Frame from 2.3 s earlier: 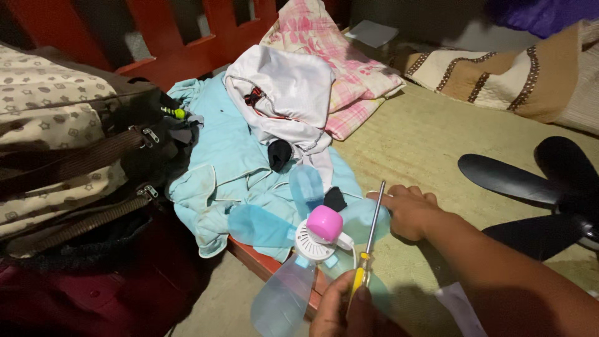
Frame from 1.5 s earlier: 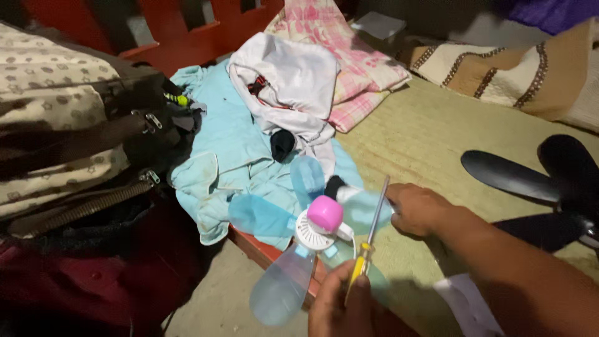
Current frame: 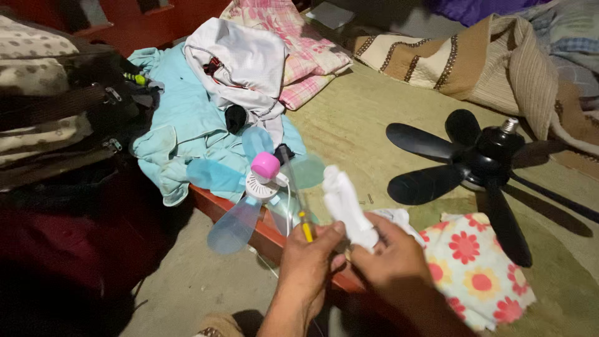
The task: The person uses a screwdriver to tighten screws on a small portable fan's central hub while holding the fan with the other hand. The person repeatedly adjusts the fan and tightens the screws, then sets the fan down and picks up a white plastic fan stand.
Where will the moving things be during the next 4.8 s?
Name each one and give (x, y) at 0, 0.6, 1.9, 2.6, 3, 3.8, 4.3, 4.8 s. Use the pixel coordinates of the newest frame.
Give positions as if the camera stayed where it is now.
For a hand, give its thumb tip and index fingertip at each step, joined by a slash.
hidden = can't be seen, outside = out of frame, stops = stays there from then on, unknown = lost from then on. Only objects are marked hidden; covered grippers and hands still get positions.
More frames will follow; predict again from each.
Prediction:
yellow-handled screwdriver: (300, 208) (290, 213) (293, 215) (289, 214) (291, 212) (327, 215) (323, 217) (328, 219)
white curved plastic arm half: (343, 215) (324, 242) (332, 251) (328, 245) (334, 236) (334, 235) (339, 241) (343, 244)
white curved plastic arm half: (352, 207) (360, 237) (365, 227) (352, 224) (352, 225) (350, 237) (349, 240) (354, 241)
left hand: (340, 223)/(330, 230) (328, 237)/(330, 227) (331, 243)/(343, 232) (325, 237)/(336, 220) (328, 235)/(335, 217) (345, 246)/(349, 230) (341, 248)/(352, 235) (345, 252)/(358, 238)
right hand: (357, 246)/(363, 219) (364, 271)/(359, 242) (358, 261)/(353, 238) (368, 255)/(350, 240) (352, 262)/(340, 243) (356, 275)/(361, 244) (362, 271)/(358, 244) (360, 274)/(362, 246)

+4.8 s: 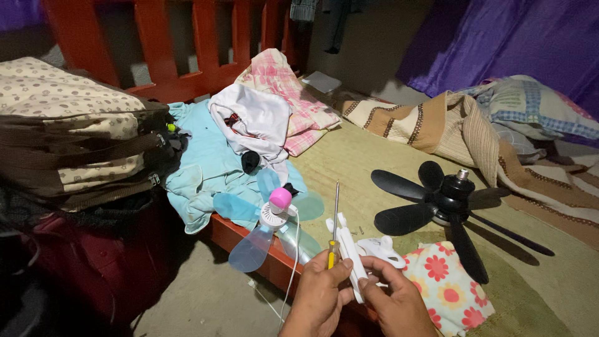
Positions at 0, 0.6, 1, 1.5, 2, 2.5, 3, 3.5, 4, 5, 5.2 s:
yellow-handled screwdriver: (334, 236) (335, 234) (335, 233) (335, 235) (328, 231) (356, 240) (359, 243) (362, 249) (323, 235) (289, 234) (291, 235)
white curved plastic arm half: (344, 257) (346, 255) (345, 254) (344, 252) (364, 249) (374, 251) (377, 245) (374, 242) (349, 260) (322, 262) (318, 259)
white curved plastic arm half: (353, 255) (354, 252) (353, 251) (353, 250) (370, 247) (380, 248) (381, 241) (380, 238) (357, 258) (332, 259) (329, 257)
left hand: (349, 260)/(357, 251) (350, 258)/(356, 247) (350, 257)/(354, 245) (352, 259)/(356, 253) (343, 251)/(348, 249) (365, 258)/(372, 267) (368, 263)/(373, 275) (372, 271)/(375, 274) (338, 248)/(347, 241) (301, 238)/(321, 232) (300, 237)/(319, 237)
right hand: (357, 283)/(358, 262) (362, 272)/(358, 252) (358, 274)/(357, 256) (352, 281)/(358, 250) (374, 264)/(365, 255) (386, 255)/(369, 253) (387, 252)/(370, 254) (384, 255)/(373, 252) (355, 283)/(358, 259) (363, 281)/(345, 273) (359, 285)/(340, 269)

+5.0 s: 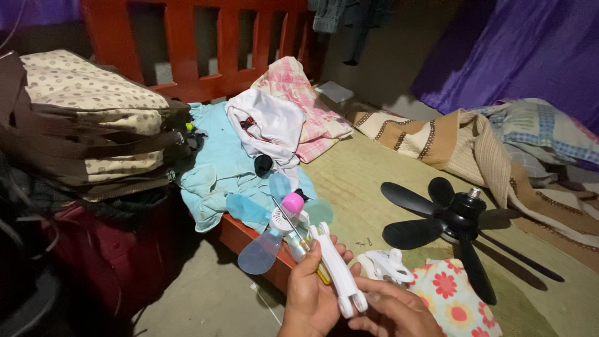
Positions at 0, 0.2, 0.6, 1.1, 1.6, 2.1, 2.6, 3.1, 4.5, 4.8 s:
yellow-handled screwdriver: (301, 240) (303, 241) (303, 241) (299, 241) (298, 240) (297, 240) (279, 252) (295, 253) (338, 251) (347, 258)
white curved plastic arm half: (332, 270) (328, 266) (332, 267) (332, 264) (338, 267) (328, 268) (311, 278) (321, 278) (338, 250) (339, 255)
white curved plastic arm half: (343, 267) (339, 265) (342, 264) (342, 261) (343, 264) (334, 266) (315, 276) (325, 277) (344, 250) (351, 256)
left hand: (313, 244)/(333, 240) (312, 243)/(331, 244) (313, 243)/(331, 244) (312, 242)/(325, 239) (318, 244)/(327, 238) (320, 251)/(324, 244) (305, 262)/(303, 253) (316, 265)/(318, 260) (344, 264)/(331, 245) (343, 271)/(333, 246)
right hand: (372, 292)/(353, 282) (368, 294)/(349, 277) (368, 292)/(351, 276) (377, 283)/(359, 275) (364, 287)/(358, 279) (358, 289)/(349, 287) (375, 249)/(374, 243) (361, 249)/(362, 247) (355, 252)/(352, 247) (364, 256)/(361, 252)

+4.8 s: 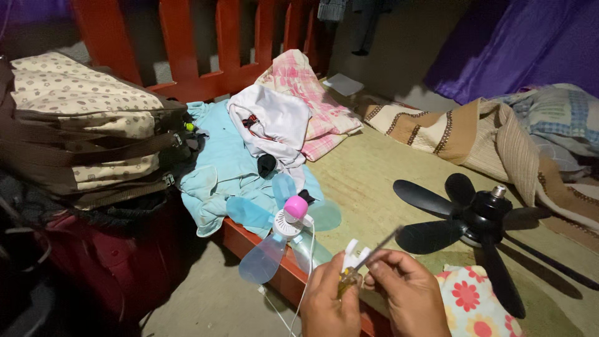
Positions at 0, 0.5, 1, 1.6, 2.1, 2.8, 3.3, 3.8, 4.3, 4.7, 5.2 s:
yellow-handled screwdriver: (356, 268) (364, 276) (368, 278) (369, 279) (385, 280) (496, 301) outside outside outside outside outside
white curved plastic arm half: (347, 263) (355, 266) (357, 266) (360, 268) (377, 269) (487, 288) outside outside outside outside outside
white curved plastic arm half: (360, 265) (369, 267) (371, 269) (374, 271) (391, 275) (512, 295) outside outside outside outside outside
left hand: (352, 282)/(341, 254) (358, 286)/(347, 255) (360, 289)/(350, 257) (364, 293)/(353, 262) (381, 301)/(371, 265) outside/(488, 280) outside outside outside outside outside
right hand: (376, 264)/(371, 259) (384, 271)/(383, 265) (385, 274)/(383, 268) (386, 275)/(385, 267) (401, 279)/(401, 271) (552, 287)/(525, 271) outside outside outside outside outside

